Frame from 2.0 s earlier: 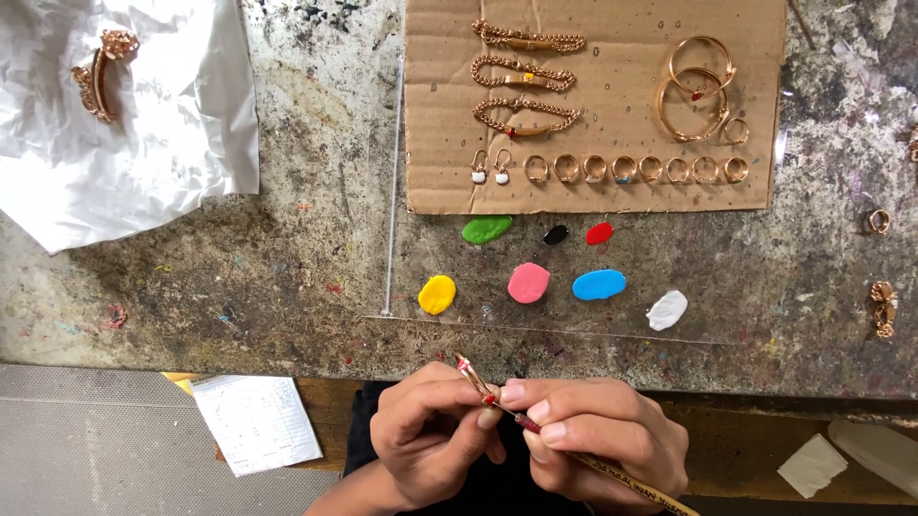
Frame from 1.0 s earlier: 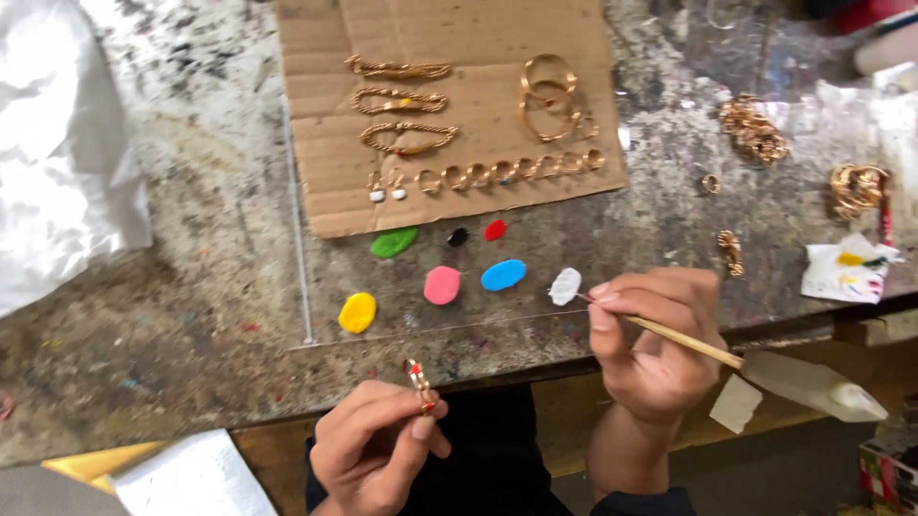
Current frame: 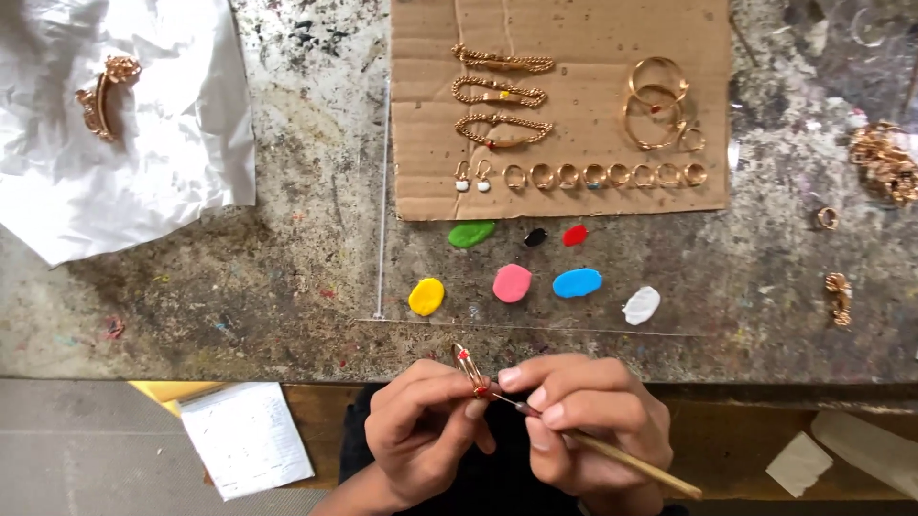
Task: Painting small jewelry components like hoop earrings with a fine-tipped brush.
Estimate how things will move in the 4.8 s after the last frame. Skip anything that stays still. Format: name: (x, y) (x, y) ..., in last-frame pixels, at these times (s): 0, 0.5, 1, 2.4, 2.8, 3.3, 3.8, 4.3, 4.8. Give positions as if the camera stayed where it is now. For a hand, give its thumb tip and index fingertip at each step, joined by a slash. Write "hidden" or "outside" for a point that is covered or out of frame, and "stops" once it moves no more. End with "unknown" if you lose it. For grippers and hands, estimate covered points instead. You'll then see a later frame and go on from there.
fine-tipped brush with wooden handle: (600, 447) (592, 442) (589, 441) (577, 445) (573, 445) (569, 443) (557, 449) (602, 461) (539, 477)
gold hoop with red painted details: (472, 373) (472, 371) (471, 370) (468, 371) (466, 371) (465, 370) (476, 378) (459, 449) (460, 493)
left hand: (477, 399)/(474, 387) (480, 396)/(478, 383) (480, 398)/(478, 385) (479, 398)/(477, 384) (476, 396)/(474, 384) (477, 396)/(474, 385) (471, 410)/(478, 395) (439, 472)/(462, 458) outside
right hand: (535, 416)/(553, 418) (531, 412)/(544, 413) (528, 411)/(542, 411) (520, 417)/(538, 418) (514, 421)/(535, 418) (511, 419)/(532, 419) (552, 449)/(547, 430) (544, 424)/(573, 416) (466, 475)/(496, 419)

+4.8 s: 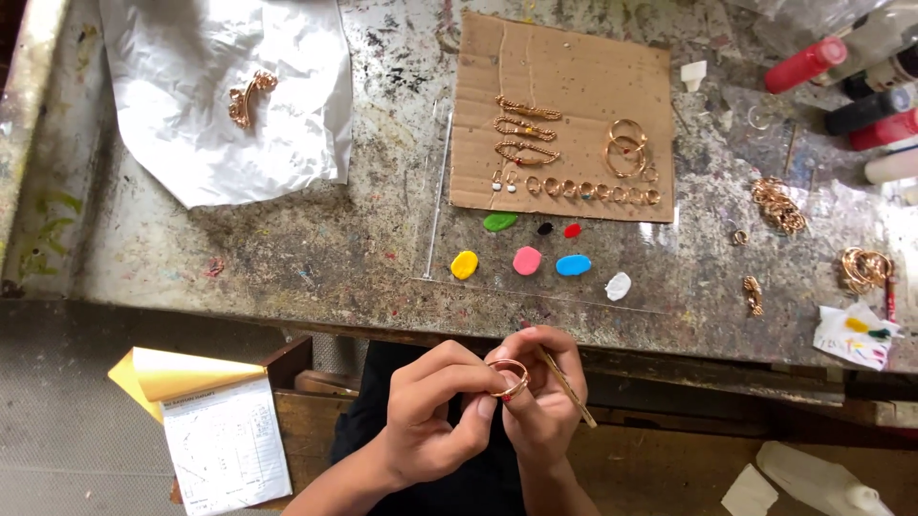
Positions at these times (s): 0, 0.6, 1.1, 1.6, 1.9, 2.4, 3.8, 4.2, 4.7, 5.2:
fine-tipped brush with wooden handle: (559, 376) (564, 344) (601, 352) (645, 383) (698, 408) (693, 374) (700, 366) (696, 371) (688, 378) (855, 417)
gold hoop with red painted details: (506, 378) (519, 367) (534, 358) (569, 372) (599, 375) (639, 117) stops
left hand: (491, 392)/(505, 385) (517, 395)/(524, 378) (515, 396)/(532, 358) (580, 334)/(589, 333) (613, 348)/(627, 343) (617, 81)/(618, 100) (605, 77)/(619, 90) (609, 78)/(620, 88) (614, 141)/(590, 167) (480, 434)/(487, 436)
right hand: (506, 375)/(526, 340) (515, 349)/(528, 320) (538, 338)/(568, 312) (586, 353)/(622, 344) (640, 364)/(682, 371) (652, 344)/(677, 345) (663, 345)/(682, 344) (663, 349)/(681, 349) (668, 348)/(680, 339) (839, 394)/(861, 395)

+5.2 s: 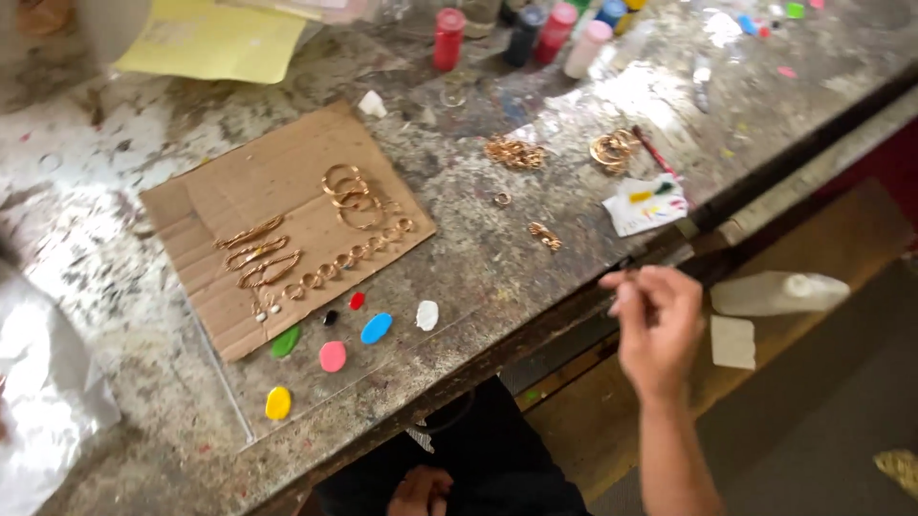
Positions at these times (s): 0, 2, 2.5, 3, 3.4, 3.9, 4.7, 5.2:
fine-tipped brush with wooden handle: (645, 298) hidden (432, 364) (378, 439) (378, 422) (385, 421) (488, 352) (475, 330)
gold hoop with white painted details: hidden (505, 252) (384, 361) (336, 440) (320, 446) (342, 448) (337, 435) (345, 433)
right hand: (625, 287)/(638, 277) (523, 260)/(521, 256) (419, 351)/(405, 359) (356, 442)/(344, 434) (342, 435)/(348, 422) (361, 424)/(363, 417) (467, 345)/(462, 334) (454, 323)/(465, 323)

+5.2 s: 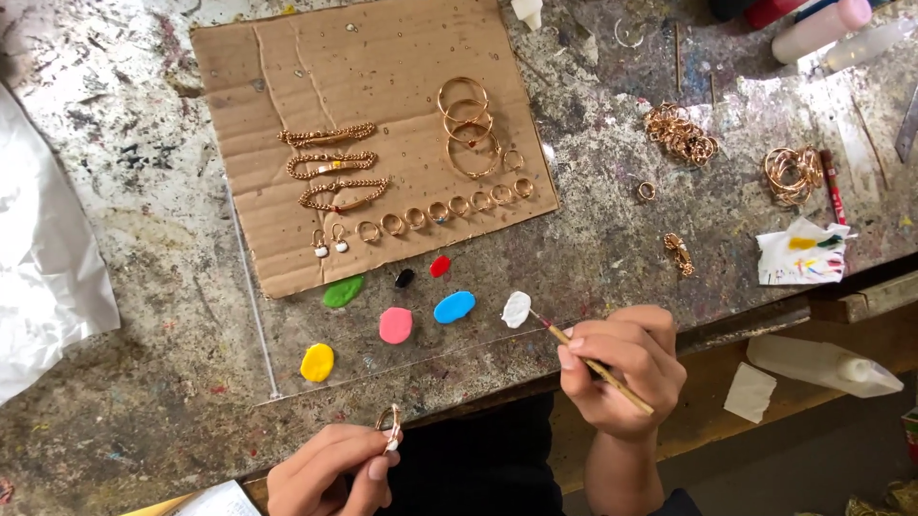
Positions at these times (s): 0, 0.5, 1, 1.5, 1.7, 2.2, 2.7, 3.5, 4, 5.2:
fine-tipped brush with wooden handle: (594, 364) (592, 365) (587, 367) (589, 423) (471, 478) (465, 463) (462, 460) (459, 459) (458, 460) (452, 462)
gold hoop with white painted details: (390, 427) (388, 425) (386, 424) (382, 418) (371, 426) stops
right hand: (568, 345)/(579, 348) (565, 348)/(577, 349) (563, 350)/(574, 350) (553, 415)/(572, 400) (447, 488)/(432, 489) (401, 453)/(414, 450) stops

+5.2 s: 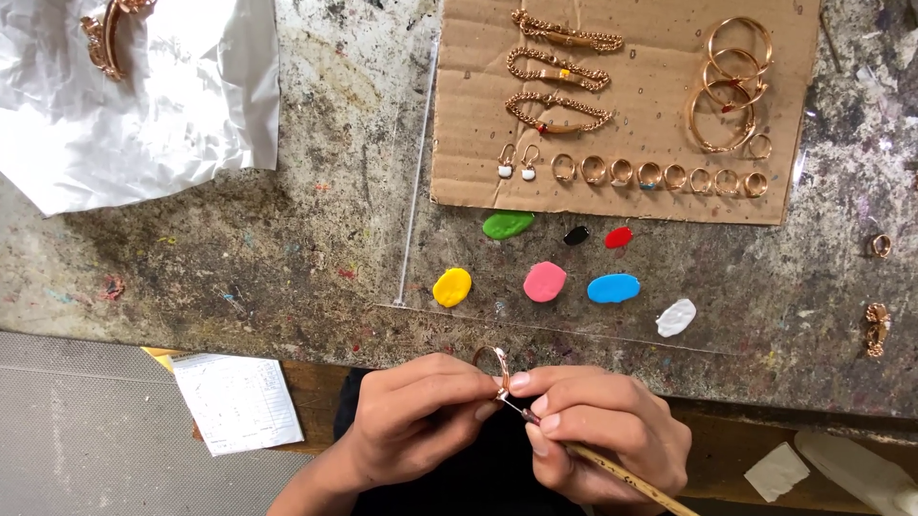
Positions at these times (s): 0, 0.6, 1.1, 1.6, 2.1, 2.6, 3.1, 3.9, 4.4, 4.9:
fine-tipped brush with wooden handle: (602, 462) (604, 460) (600, 465) (599, 466) (596, 468) (716, 458) (761, 420) (769, 426) (758, 422) (779, 474)
right hand: (532, 423)/(549, 420) (531, 423)/(552, 421) (526, 427)/(547, 422) (525, 429)/(545, 425) (529, 433)/(548, 431) (641, 413)/(668, 425) (712, 360)/(719, 373) (709, 360)/(717, 375) (701, 355)/(713, 368) (707, 418)/(721, 424)

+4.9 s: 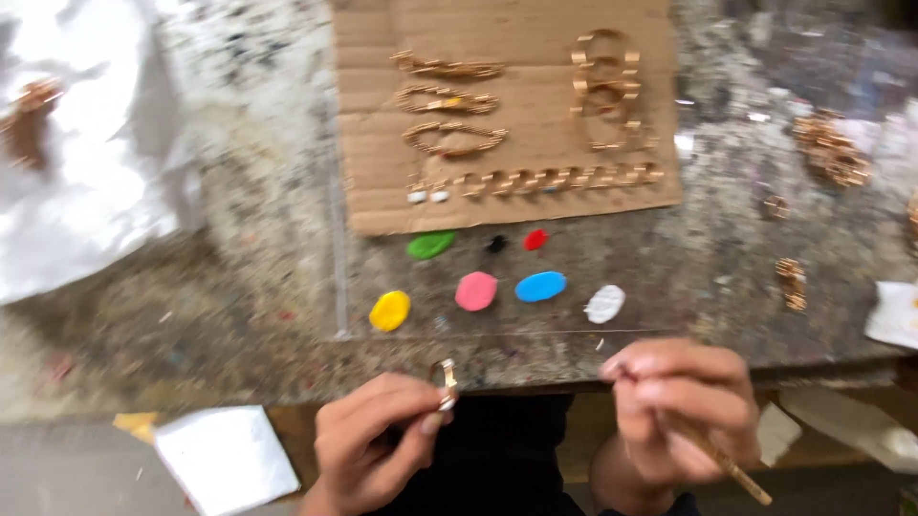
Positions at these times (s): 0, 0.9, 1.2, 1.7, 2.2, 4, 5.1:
fine-tipped brush with wooden handle: (688, 433) (538, 455) (536, 455) (538, 456) (541, 458) hidden outside
gold hoop with white painted details: (446, 384) (435, 385) (437, 383) (437, 383) (438, 384) (409, 383) (417, 378)
left hand: (435, 415)/(441, 397) (431, 417)/(434, 400) (431, 416)/(436, 400) (432, 416)/(436, 399) (432, 417)/(438, 401) (412, 406)/(419, 398) (412, 405)/(417, 390)
right hand: (622, 393)/(639, 396) (469, 425)/(481, 429) stops

